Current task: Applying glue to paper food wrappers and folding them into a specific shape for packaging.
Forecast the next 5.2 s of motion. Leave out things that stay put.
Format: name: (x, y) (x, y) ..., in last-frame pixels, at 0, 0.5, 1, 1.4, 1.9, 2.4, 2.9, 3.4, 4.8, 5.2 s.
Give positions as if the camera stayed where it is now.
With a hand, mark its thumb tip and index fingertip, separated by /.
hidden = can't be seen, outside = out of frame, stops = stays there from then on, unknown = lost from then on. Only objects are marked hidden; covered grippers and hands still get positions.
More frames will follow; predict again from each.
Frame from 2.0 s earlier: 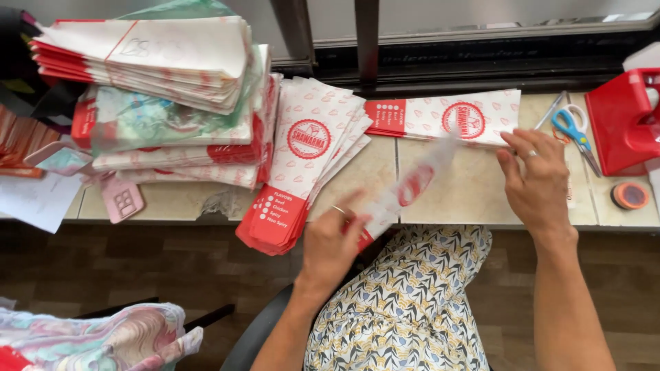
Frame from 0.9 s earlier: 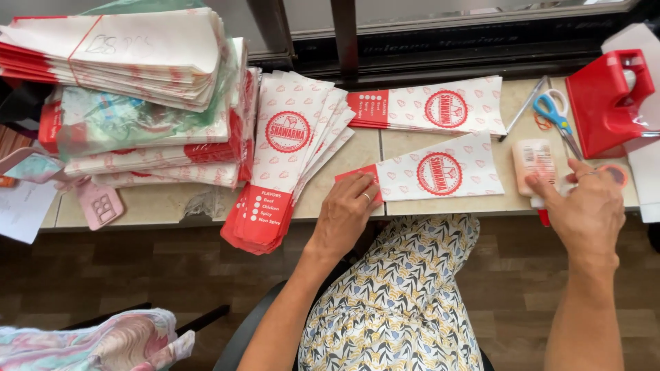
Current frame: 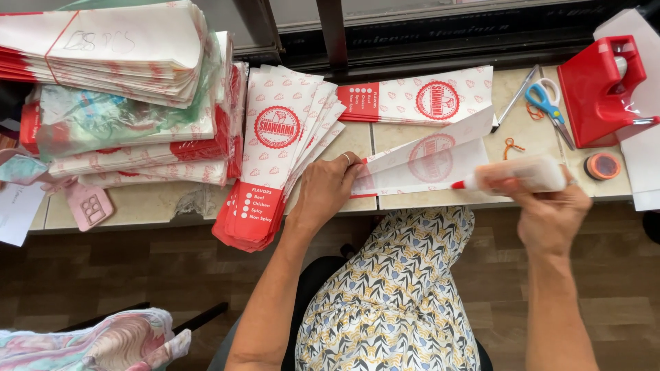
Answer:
red and white shawarma wrapper: (419, 165) (419, 163) (413, 158) (410, 174) (409, 171) (406, 169) (405, 169) (404, 170) (402, 170) (406, 177)
glue bottle with red tip: (516, 178) (528, 175) (389, 187) (501, 170) (534, 167) stops
left hand: (359, 167)/(354, 165) (359, 165)/(355, 166) (357, 159)/(358, 161) (363, 182)/(355, 182) (350, 191)/(349, 189) (343, 191)/(348, 190) (342, 190)/(355, 187) (366, 207)/(368, 193) (360, 190)/(353, 169) (357, 199)/(352, 176)
right hand: (506, 178)/(525, 168) (520, 177)/(540, 173) (388, 191)/(395, 181) (509, 156)/(538, 150) (466, 191)/(464, 183) (455, 190)/(456, 187) (458, 188)/(447, 183) (402, 181)/(400, 165) (405, 182)/(408, 144) (440, 161)/(457, 131)

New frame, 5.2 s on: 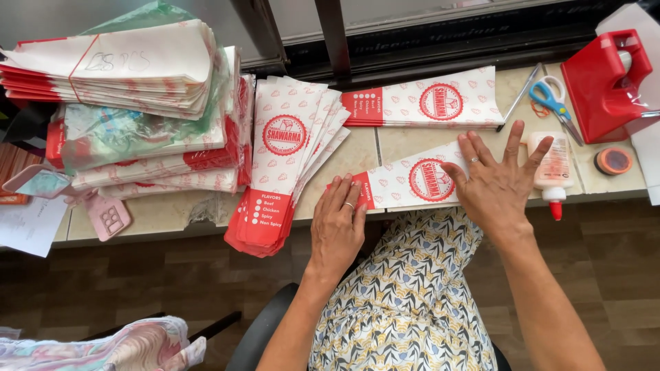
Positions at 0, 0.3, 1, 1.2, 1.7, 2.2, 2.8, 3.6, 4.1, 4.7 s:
red and white shawarma wrapper: (412, 181) (408, 179) (405, 200) (345, 161) (282, 159) stops
red and white shawarma wrapper: (421, 103) (421, 103) (421, 103) (423, 103) (426, 165) (414, 182) (417, 176) (421, 171) (416, 162) (419, 175)
glue bottle with red tip: (551, 167) (551, 167) (551, 167) (551, 167) (551, 167) (549, 168) (522, 186) (551, 181) (404, 193) (561, 163)
left hand: (363, 205)/(358, 182) (357, 206)/(353, 183) (362, 221)/(354, 221) (304, 202)/(295, 191) (252, 192)/(248, 194) (369, 208)/(368, 190) (369, 189)/(360, 195) (366, 173)/(358, 171) (363, 168)/(363, 169) (379, 204)/(372, 193)
right hand: (446, 164)/(462, 134) (400, 230)/(419, 171) (497, 141)/(498, 139) (458, 124)/(454, 103) (464, 182)/(448, 172) (533, 176)/(583, 151) (513, 190)/(543, 185) (542, 182)/(574, 178) (399, 201)/(411, 191) (566, 144)/(592, 141)

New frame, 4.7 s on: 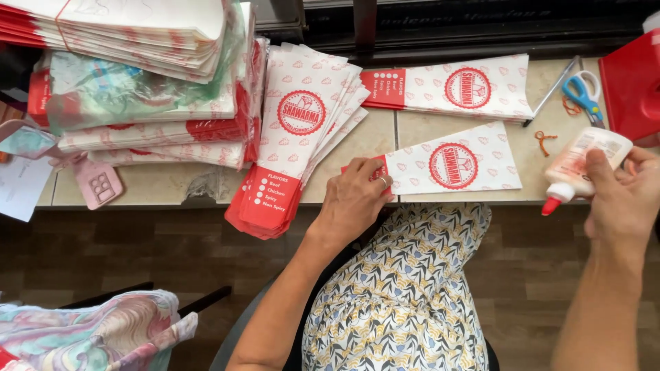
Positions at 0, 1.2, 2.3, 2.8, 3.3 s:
left hand: (390, 194)/(384, 182) (360, 190)/(365, 190) (393, 175)/(396, 157) (350, 190)/(355, 162) (376, 196)/(376, 171)
right hand: (594, 146)/(622, 145) (485, 193)/(484, 188) (419, 196)/(420, 149) (419, 197)/(419, 148) (485, 172)/(495, 125)

